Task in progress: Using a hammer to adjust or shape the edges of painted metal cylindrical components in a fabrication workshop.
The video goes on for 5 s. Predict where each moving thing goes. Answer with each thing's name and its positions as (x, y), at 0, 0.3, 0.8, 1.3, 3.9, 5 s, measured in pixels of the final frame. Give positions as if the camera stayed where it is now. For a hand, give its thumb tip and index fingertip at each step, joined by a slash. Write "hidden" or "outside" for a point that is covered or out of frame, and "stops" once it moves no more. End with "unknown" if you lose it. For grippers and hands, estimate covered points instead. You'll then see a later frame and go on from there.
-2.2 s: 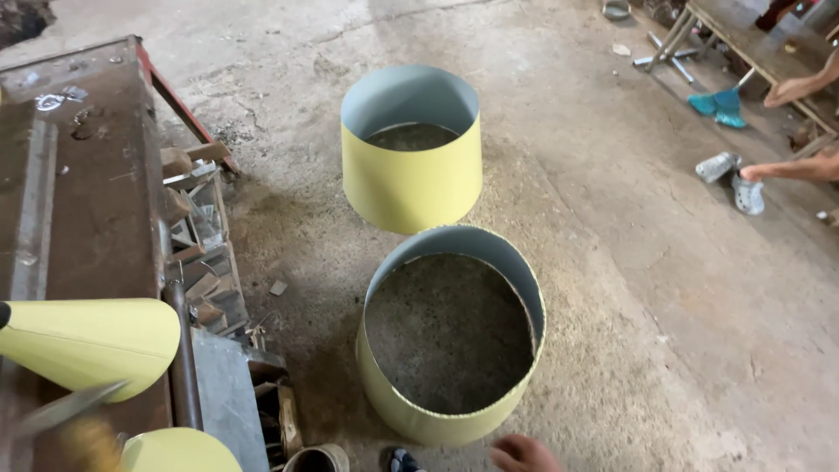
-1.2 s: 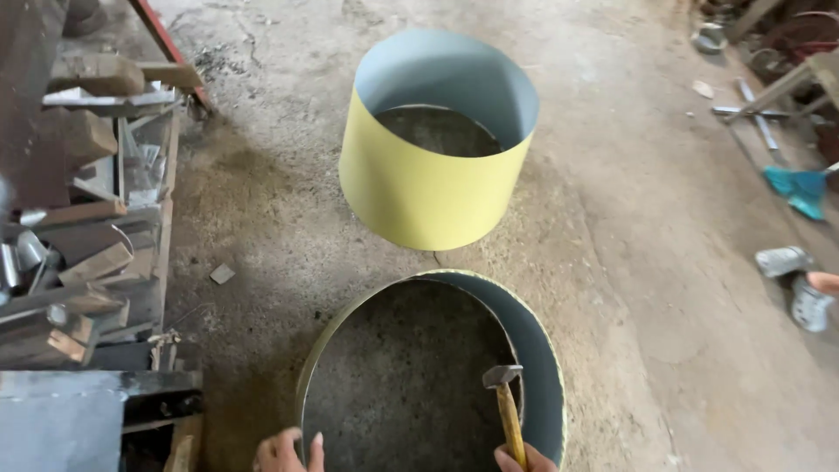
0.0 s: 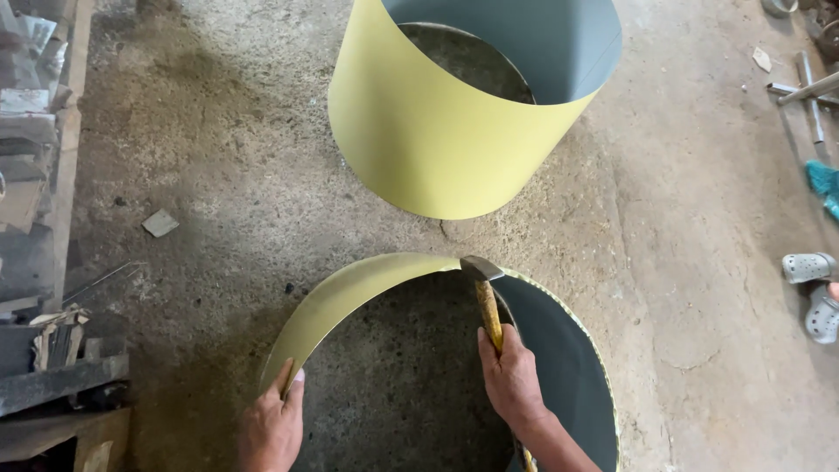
hammer with yellow wooden handle: (492, 321) (489, 316) (485, 309) (485, 311) (545, 463) (499, 313)
yellow metal cylinder with crimped rim: (439, 380) (438, 379) (438, 381) (438, 384) (407, 378) (439, 395)
left hand: (298, 373)/(287, 360) (295, 363)/(288, 359) (295, 357)/(290, 355) (295, 359)/(287, 357) (259, 382)/(254, 384) (301, 372)/(291, 366)
right hand: (481, 334)/(494, 348) (481, 332)/(496, 341) (472, 326)/(486, 337) (471, 323)/(486, 336) outside (485, 330)/(504, 342)

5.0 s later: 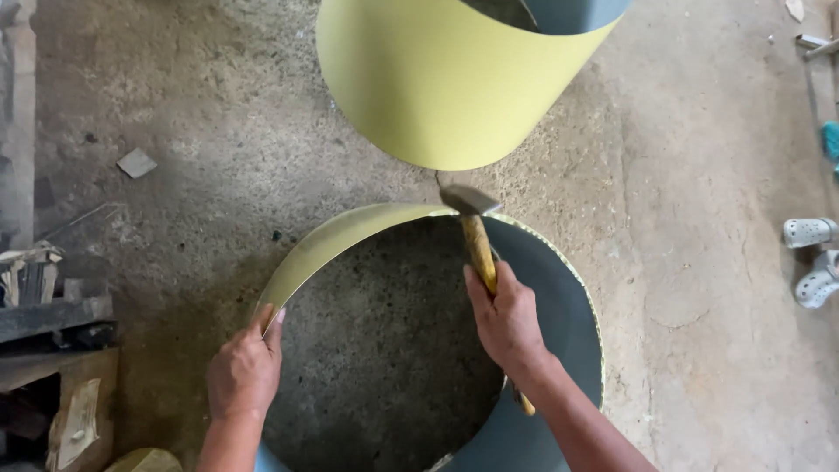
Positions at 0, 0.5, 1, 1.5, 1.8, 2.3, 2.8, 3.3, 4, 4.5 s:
hammer with yellow wooden handle: (482, 260) (472, 268) (454, 268) (464, 264) (458, 268) (460, 265) (446, 268) (451, 268) (438, 275) (423, 270)
right hand: (467, 276)/(486, 290) (454, 281)/(472, 294) (449, 276)/(466, 290) (450, 281)/(470, 294) (445, 286)/(468, 299) (449, 276)/(466, 288) (435, 287)/(457, 297) (435, 278)/(455, 292) (426, 285)/(447, 301) (413, 288)/(436, 297)

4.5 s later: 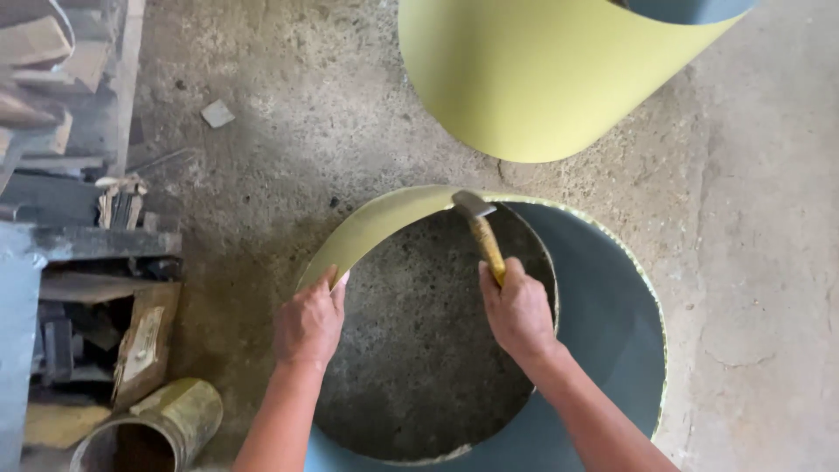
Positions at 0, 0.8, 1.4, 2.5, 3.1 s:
hammer with yellow wooden handle: (490, 252) (493, 260) (480, 257) (465, 266) (451, 256)
right hand: (478, 269)/(500, 282) (473, 269)/(492, 284) (468, 277)/(489, 291) (451, 273)/(471, 288) (446, 279)/(462, 284)

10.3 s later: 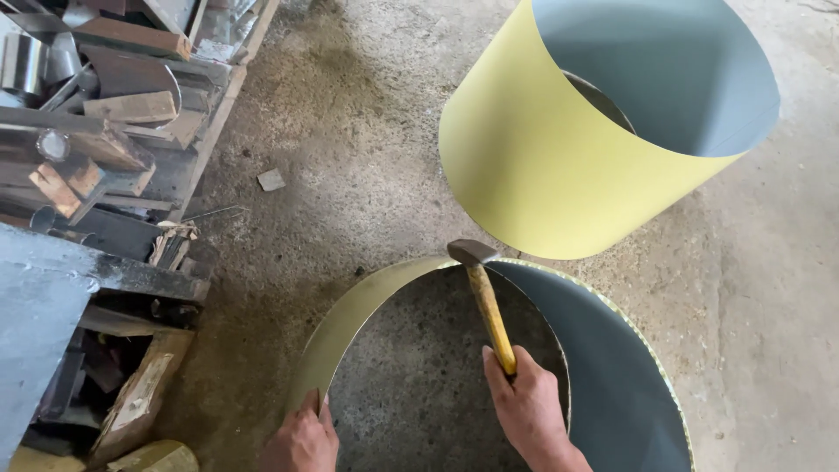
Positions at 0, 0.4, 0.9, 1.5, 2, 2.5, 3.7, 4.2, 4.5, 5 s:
hammer with yellow wooden handle: (490, 317) (521, 344) (516, 328) (469, 318) (477, 317) (481, 319) (450, 328) (453, 330) (445, 331) (457, 338)
left hand: (324, 400)/(316, 391) (324, 404)/(312, 394) (325, 406)/(312, 397) (326, 410)/(314, 394) (327, 407)/(314, 395) (330, 417)/(317, 405) stops
right hand: (485, 355)/(500, 376) (498, 364)/(505, 376) (488, 337)/(492, 356) (470, 336)/(480, 356) (468, 345)/(477, 364) (468, 341)/(477, 364) (450, 340)/(459, 359) (446, 348)/(456, 363) stops

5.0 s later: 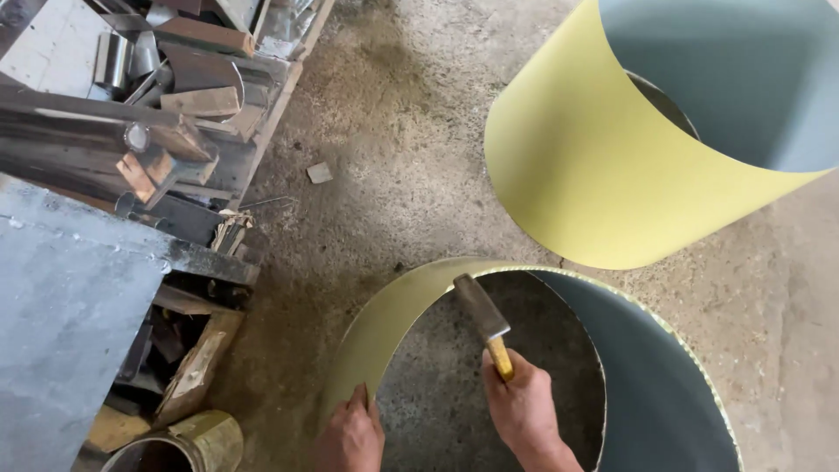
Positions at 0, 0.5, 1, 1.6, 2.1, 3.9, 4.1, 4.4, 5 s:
hammer with yellow wooden handle: (497, 347) (479, 337) (497, 351) (483, 342) (467, 346) (748, 428) (715, 416) (649, 392) (528, 347)
yellow metal cylinder with crimped rim: (527, 380) (524, 374) (528, 381) (527, 375) (528, 374) hidden hidden hidden (472, 379)
right hand: (485, 358)/(490, 373) (481, 357)/(489, 371) (483, 359)/(492, 377) (476, 362)/(482, 375) (474, 368)/(481, 379) (714, 463)/(746, 460) unknown

